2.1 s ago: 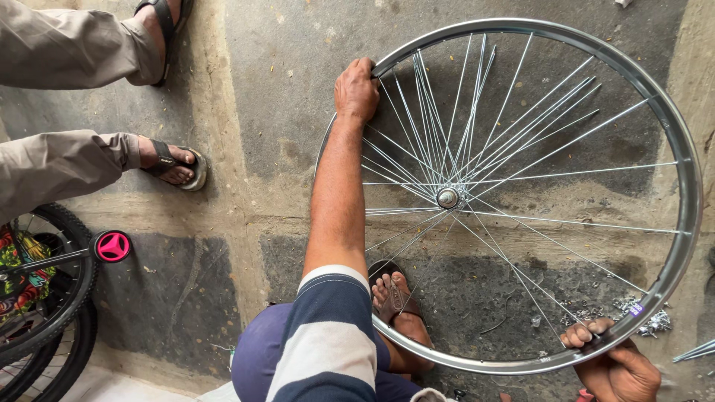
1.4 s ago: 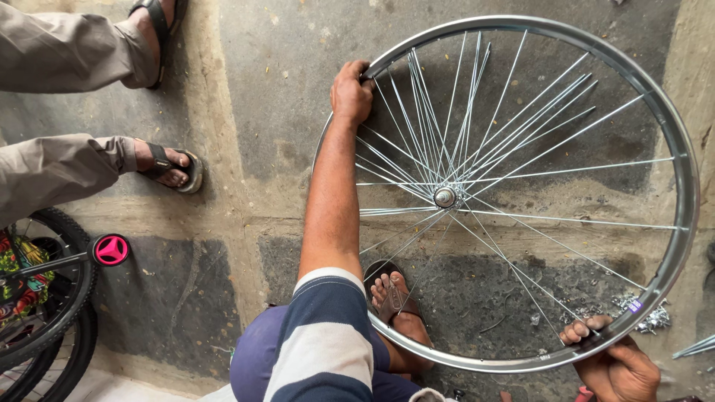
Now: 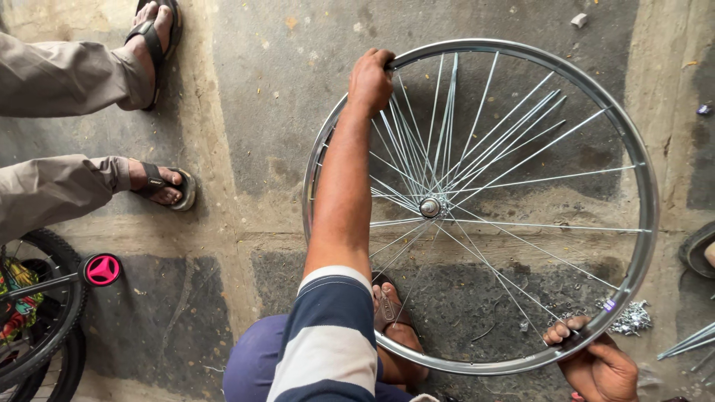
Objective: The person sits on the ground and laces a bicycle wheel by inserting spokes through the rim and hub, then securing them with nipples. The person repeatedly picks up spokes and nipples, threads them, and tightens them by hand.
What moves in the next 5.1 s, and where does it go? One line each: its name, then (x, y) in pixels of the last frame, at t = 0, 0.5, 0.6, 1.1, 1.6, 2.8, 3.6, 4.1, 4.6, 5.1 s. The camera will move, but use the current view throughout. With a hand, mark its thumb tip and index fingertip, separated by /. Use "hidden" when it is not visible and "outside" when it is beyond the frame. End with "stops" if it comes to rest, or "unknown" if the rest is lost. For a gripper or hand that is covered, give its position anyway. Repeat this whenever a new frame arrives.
silver spoked bicycle wheel: (467, 208) (458, 212) (455, 213) (454, 197) (470, 190) (446, 190) (447, 187) (447, 183) (448, 164) (442, 172)
left hand: (387, 73)/(389, 59) (397, 68)/(403, 55) (414, 63)/(419, 52) (478, 55)/(490, 29) (563, 299)/(555, 283) (549, 298)/(555, 281) (554, 291)/(561, 282) (551, 294)/(550, 281) (562, 284)/(557, 271) (551, 287)/(551, 276)
right hand: (593, 341)/(576, 329) (580, 342)/(564, 326) (579, 343)/(562, 327) (581, 330)/(569, 318) (583, 313)/(574, 293) (556, 312)/(558, 305) (558, 312)/(563, 303) (550, 309)/(558, 294) (536, 313)/(558, 289) (527, 310)/(544, 285)

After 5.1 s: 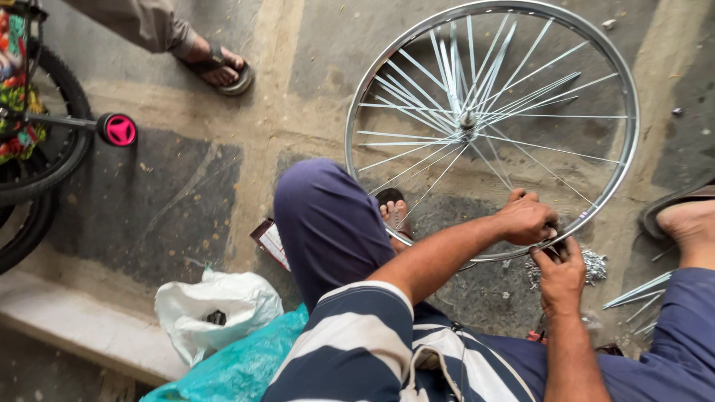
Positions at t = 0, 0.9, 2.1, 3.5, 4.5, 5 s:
silver spoked bicycle wheel: (485, 127) (479, 132) (503, 140) (505, 140) (503, 127) (496, 108)
left hand: (552, 234)/(552, 229) (548, 232)/(540, 233) (545, 255)/(548, 261) (550, 253)/(556, 265) (590, 151)/(593, 140) (634, 83)/(641, 79)
right hand: (534, 246)/(550, 228) (537, 243)/(561, 230) (643, 104)/(650, 92) (644, 95)/(658, 92) (648, 90)/(658, 76) (647, 88)/(658, 71)

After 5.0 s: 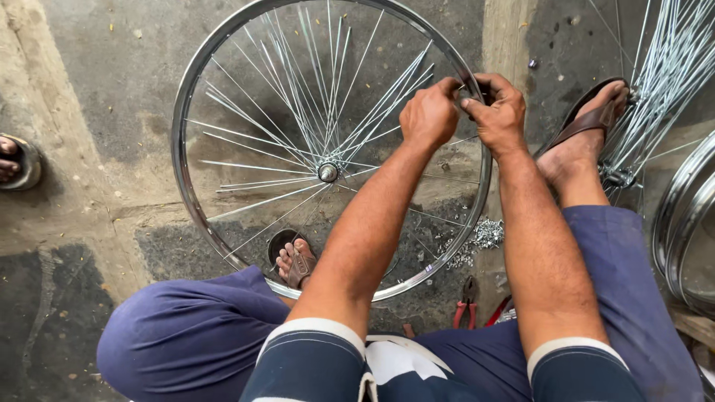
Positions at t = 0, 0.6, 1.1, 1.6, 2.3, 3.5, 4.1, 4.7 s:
silver spoked bicycle wheel: (332, 154) (335, 150) (343, 178) (345, 179) (346, 180) (346, 178) (335, 149) (321, 146)
left hand: (453, 100)/(457, 90) (438, 120)/(446, 95) (404, 285)/(402, 278) (413, 282)/(410, 275) (416, 282)/(412, 275) (419, 276)/(414, 273) (405, 244)/(405, 241) (418, 237)/(428, 223)
right hand: (465, 104)/(470, 84) (465, 97)/(472, 77) (450, 85)/(447, 60) (428, 70)/(426, 35) (401, 51)/(397, 36) (356, 32)/(352, 22) (483, 151)/(493, 137) (412, 255)/(415, 236)

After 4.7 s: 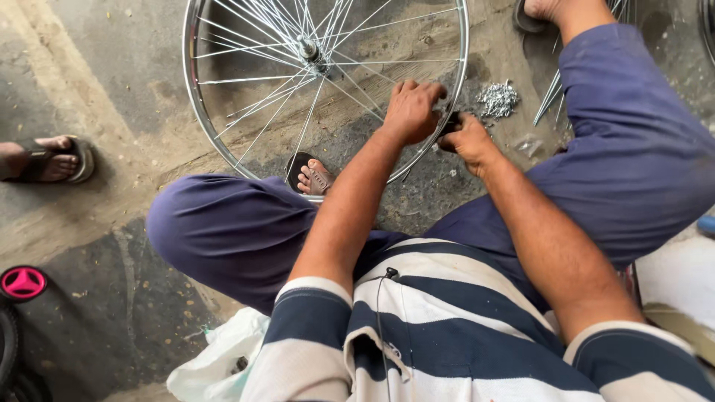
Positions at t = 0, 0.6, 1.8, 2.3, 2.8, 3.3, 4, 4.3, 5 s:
silver spoked bicycle wheel: (322, 50) (320, 54) (317, 69) (317, 60) (323, 46) (323, 46) (307, 55) (314, 51) (314, 51)
left hand: (436, 112)/(442, 94) (442, 91)/(443, 76) (410, 150)/(409, 152) (427, 132)/(426, 135) (436, 131)/(432, 130) (427, 124)/(422, 125) (444, 122)/(442, 107) (434, 120)/(434, 111) (427, 119)/(427, 106)
right hand: (440, 139)/(440, 121) (443, 127)/(443, 101) (463, 78)/(464, 69) (473, 118)/(476, 114) (492, 107)/(495, 101) (501, 82)/(505, 82) (456, 108)/(454, 108) (455, 114)/(456, 113) (449, 118)/(451, 108)

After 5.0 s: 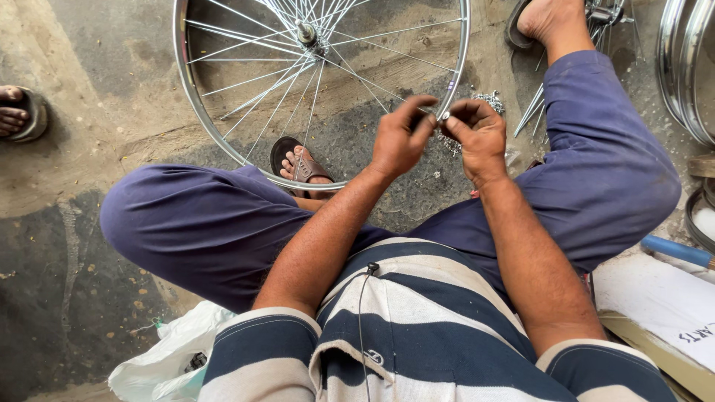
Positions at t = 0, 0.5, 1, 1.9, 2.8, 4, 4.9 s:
silver spoked bicycle wheel: (317, 37) (314, 40) (314, 66) (323, 75) (327, 38) (329, 24) (360, 47)
small silver spoke nipple: (446, 115) (448, 112) (428, 147) hidden hidden hidden hidden
left hand: (425, 118)/(427, 106) (410, 130)/(400, 127) (416, 132)/(410, 128) (416, 134)/(409, 129) (424, 141)/(413, 126) (436, 129)/(419, 119) (464, 111)/(467, 100)
right hand: (448, 120)/(450, 109) (453, 117)/(453, 109) (433, 151)/(431, 141) (426, 151)/(438, 149) (436, 154)/(441, 142) (484, 134)/(488, 132) (473, 111)/(474, 104)

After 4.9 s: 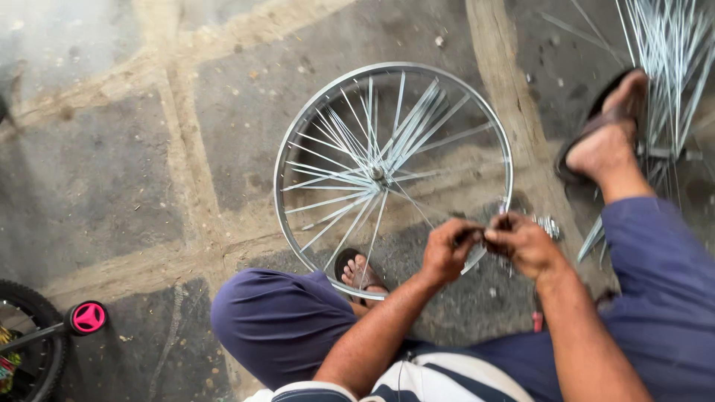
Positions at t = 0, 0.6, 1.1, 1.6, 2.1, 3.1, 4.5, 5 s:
silver spoked bicycle wheel: (390, 181) (393, 179) (378, 173) (371, 175) (381, 167) (366, 163) (367, 172) (362, 185)
left hand: (477, 233)/(479, 224) (451, 230)/(452, 224) (461, 235)/(461, 228) (464, 240)/(467, 232) (379, 217)/(363, 207) (360, 203)/(359, 198) (351, 182)/(347, 179) (330, 199)/(332, 201)
right hand: (493, 232)/(495, 225) (531, 220)/(534, 222) (481, 235)/(479, 227) (464, 242)/(467, 239) (458, 275)/(456, 268) (449, 258)/(448, 251) (462, 249)/(461, 242) (454, 249)/(453, 242)

